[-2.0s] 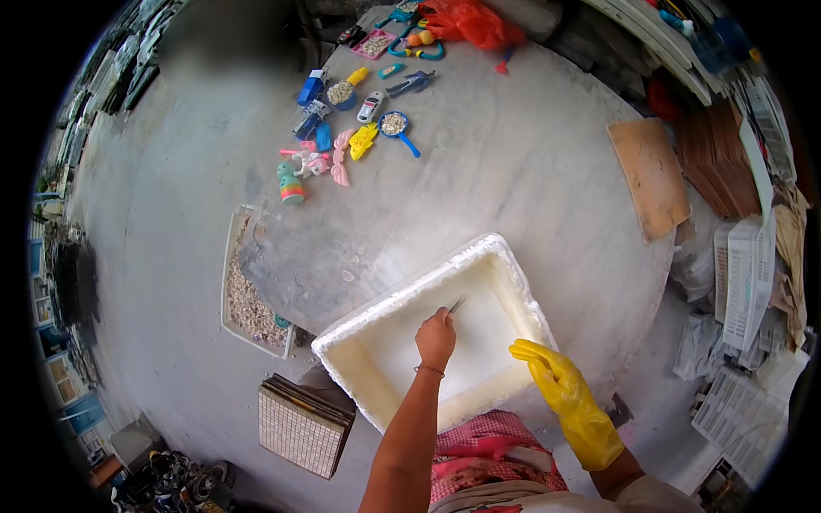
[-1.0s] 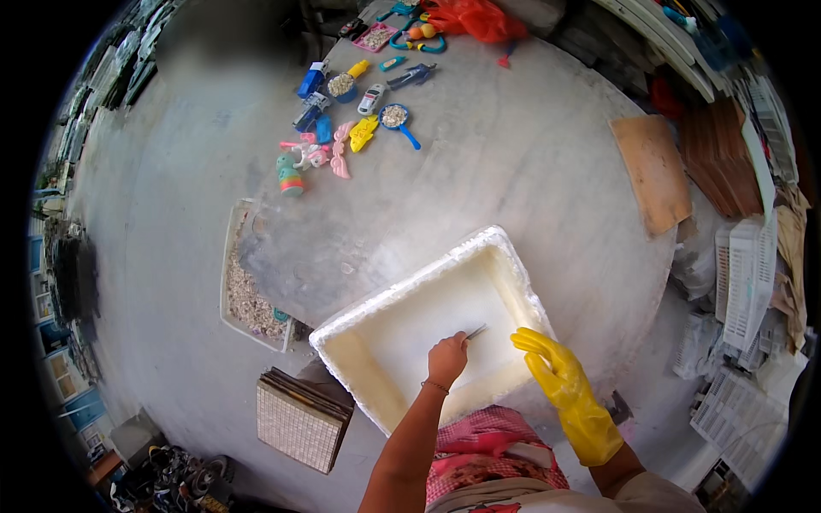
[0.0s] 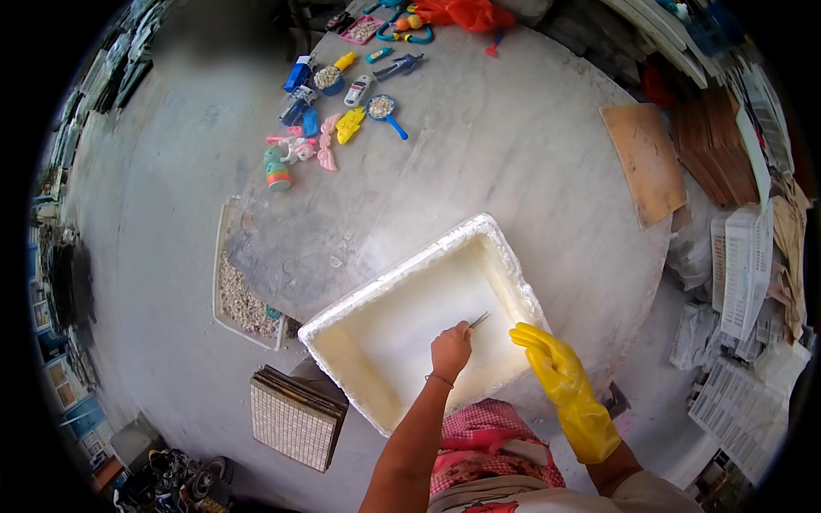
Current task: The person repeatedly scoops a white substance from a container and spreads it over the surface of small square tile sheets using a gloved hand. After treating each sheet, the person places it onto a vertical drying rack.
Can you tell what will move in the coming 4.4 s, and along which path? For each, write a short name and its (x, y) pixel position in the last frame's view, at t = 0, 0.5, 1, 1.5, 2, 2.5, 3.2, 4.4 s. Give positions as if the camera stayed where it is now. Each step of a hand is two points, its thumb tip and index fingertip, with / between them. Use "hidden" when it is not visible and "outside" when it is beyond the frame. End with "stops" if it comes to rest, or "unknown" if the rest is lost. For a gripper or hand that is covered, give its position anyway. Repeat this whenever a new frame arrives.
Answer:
metal tweezers: (477, 322) (454, 313) (469, 314) (464, 312) (453, 316) (482, 345) (465, 363) (360, 467)
white mesh sheet: hidden hidden hidden hidden hidden hidden (479, 328) (364, 478)
left hand: (469, 331)/(465, 334) (448, 330)/(444, 328) (460, 328)/(457, 325) (457, 327)/(455, 320) (453, 330)/(450, 326) (472, 354)/(470, 348) (459, 372)/(456, 367) (366, 474)/(360, 470)
right hand: (532, 352)/(523, 331) (528, 353)/(519, 332) (536, 351)/(526, 330) (534, 353)/(524, 333) (534, 352)/(525, 333) (540, 350)/(530, 332) (516, 300)/(506, 294) (326, 473)/(339, 463)

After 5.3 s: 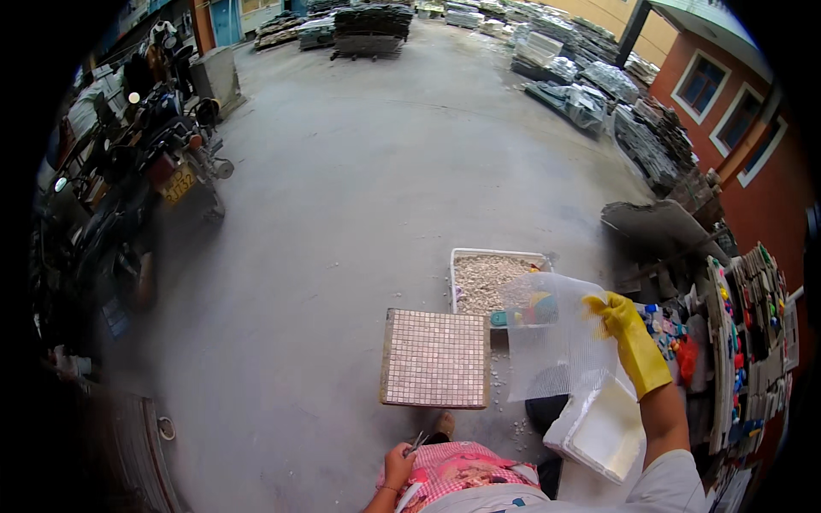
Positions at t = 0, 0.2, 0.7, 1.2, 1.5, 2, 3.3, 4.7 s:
metal tweezers: (417, 442) (400, 448) (392, 462) (394, 456) (391, 451) (386, 443) (388, 453) (390, 395)
white mesh sheet: (559, 336) (504, 346) (440, 362) (439, 362) (435, 361) (468, 328) (432, 355) (447, 365)
left hand: (417, 453)/(411, 450) (404, 454)/(400, 453) (396, 467)/(392, 466) (396, 462)/(393, 460) (394, 457)/(392, 456) (389, 450)/(387, 449) (391, 460)/(388, 458) (391, 401)/(392, 397)
right hand: (594, 305)/(589, 301) (547, 315)/(541, 315) (479, 342)/(471, 343) (477, 340)/(469, 340) (472, 342)/(465, 339) (485, 309)/(485, 299) (454, 351)/(448, 346) (463, 351)/(458, 347)

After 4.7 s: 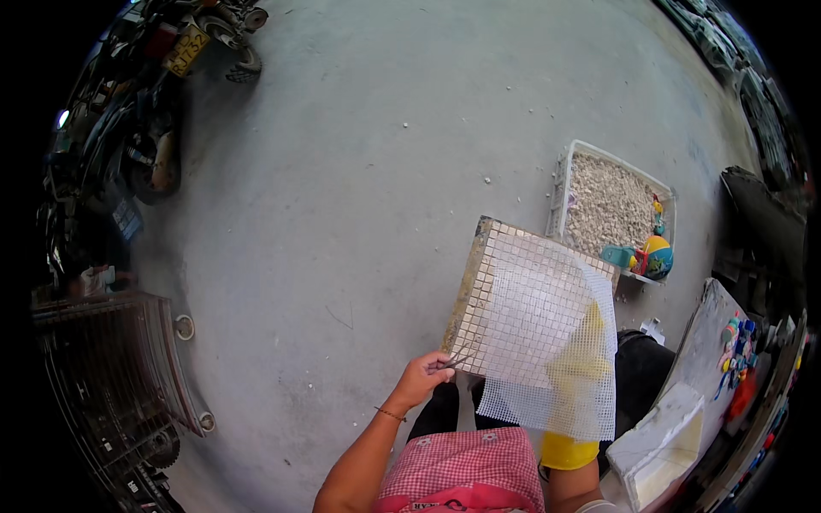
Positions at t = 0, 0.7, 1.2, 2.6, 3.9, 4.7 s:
metal tweezers: (453, 362) (474, 356) (436, 336) (441, 307) (438, 313) (435, 319)
white mesh sheet: (549, 340) (550, 332) (528, 334) (528, 313) (530, 318) (532, 309)
left hand: (452, 372)/(454, 365) (473, 365)/(474, 359) (442, 344)/(444, 335) (441, 315)/(438, 309) (439, 321)/(437, 314) (438, 325)/(436, 320)
right hand: (581, 329)/(572, 314) (584, 337)/(575, 322) (592, 334)/(582, 320) (604, 311)/(588, 303) (599, 313)/(584, 309) (604, 329)/(596, 321)

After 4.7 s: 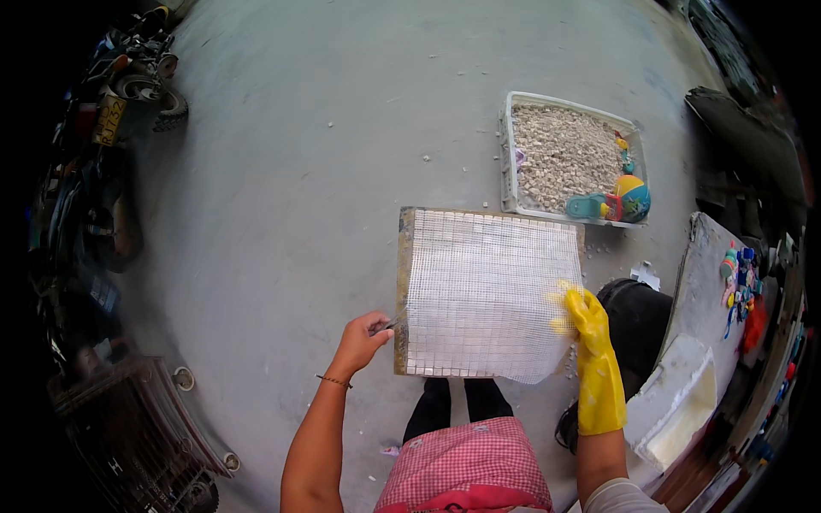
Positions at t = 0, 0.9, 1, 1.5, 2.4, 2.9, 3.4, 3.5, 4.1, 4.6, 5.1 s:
metal tweezers: (386, 326) (384, 329) (384, 329) (385, 326) (387, 326) (388, 325) (395, 328) (404, 322) (409, 322) (398, 326) (366, 338)
left hand: (391, 332)/(388, 327) (392, 334)/(390, 330) (391, 334)/(389, 330) (392, 332)/(390, 330) (393, 332)/(391, 330) (394, 331)/(391, 329) (401, 334)/(398, 335) (403, 334)/(401, 335) (406, 335)/(406, 338) (399, 336)/(393, 341) (366, 351)/(364, 353)
right hand: (577, 300)/(567, 291) (572, 285)/(571, 290) (571, 284)/(569, 291) (571, 289)/(567, 293) (493, 381)/(497, 355) (479, 387)/(493, 348) (457, 385)/(467, 331) (455, 389)/(461, 337) (466, 368)/(458, 343) (472, 369)/(458, 353) (472, 372)/(458, 356)

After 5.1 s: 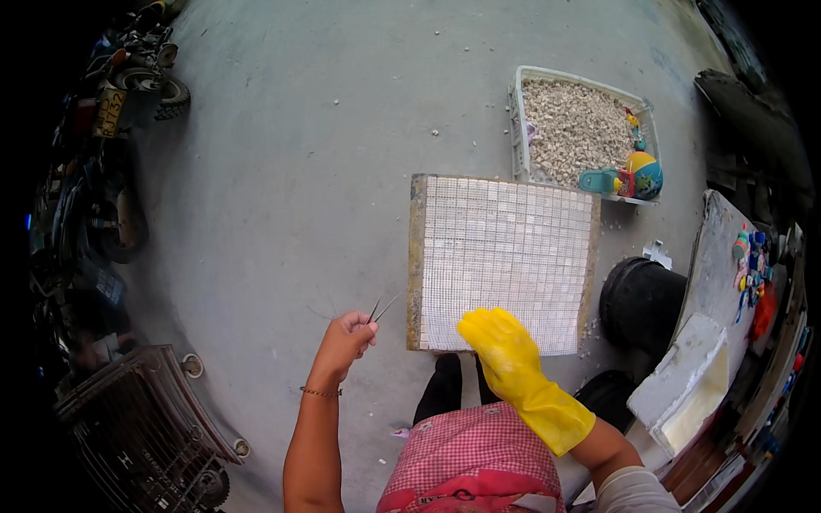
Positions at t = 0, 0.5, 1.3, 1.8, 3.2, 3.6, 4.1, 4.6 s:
metal tweezers: (377, 313) (362, 331) (342, 355) (367, 364) (372, 378) (354, 389) (366, 393) (376, 401)
left hand: (377, 327)/(375, 329) (364, 340)/(363, 343) (345, 368)/(345, 370) (369, 378)/(367, 379) (377, 388)/(376, 388) (361, 399)/(360, 399) (371, 403)/(371, 403) (381, 410)/(380, 411)
right hand: (488, 346)/(473, 329) (478, 350)/(465, 330) (450, 366)/(434, 334) (576, 226)/(596, 198) (559, 297)/(576, 270) (467, 335)/(459, 308) (445, 393)/(422, 376) (424, 335)/(413, 302)

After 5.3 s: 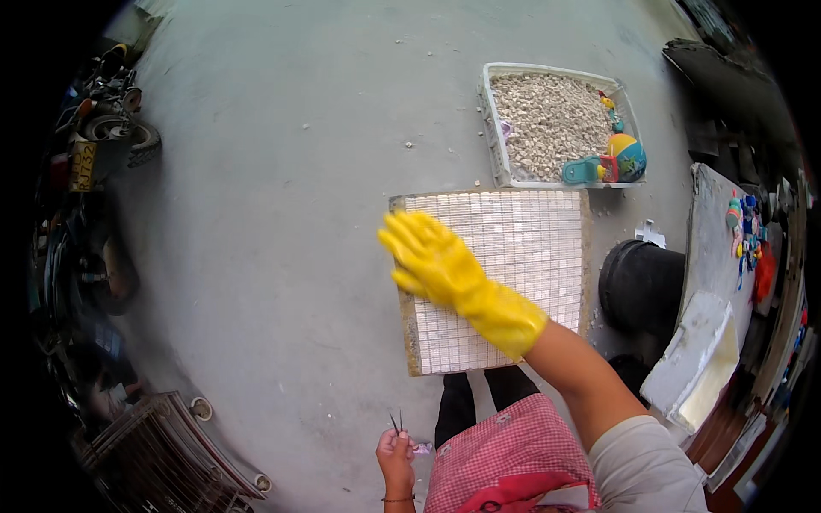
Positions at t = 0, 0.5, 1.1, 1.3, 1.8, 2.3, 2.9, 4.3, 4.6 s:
metal tweezers: (398, 425) (404, 427) (428, 421) (436, 418) (458, 420) (431, 427) (415, 433) (402, 440) (400, 440)
left hand: (404, 432)/(403, 433) (410, 434)/(409, 435) (433, 432)/(432, 432) (442, 428)/(441, 428) (465, 429)/(464, 429) (439, 434)/(437, 436) (424, 441)/(421, 444) (413, 445)/(412, 446) (412, 447)/(411, 448)
right hand: (410, 267)/(401, 229) (421, 280)/(409, 242) (460, 242)/(461, 199) (550, 215)/(567, 179) (564, 207)/(580, 174) (562, 250)/(574, 218) (580, 309)/(595, 286) (477, 331)/(466, 301) (405, 377)/(392, 352)

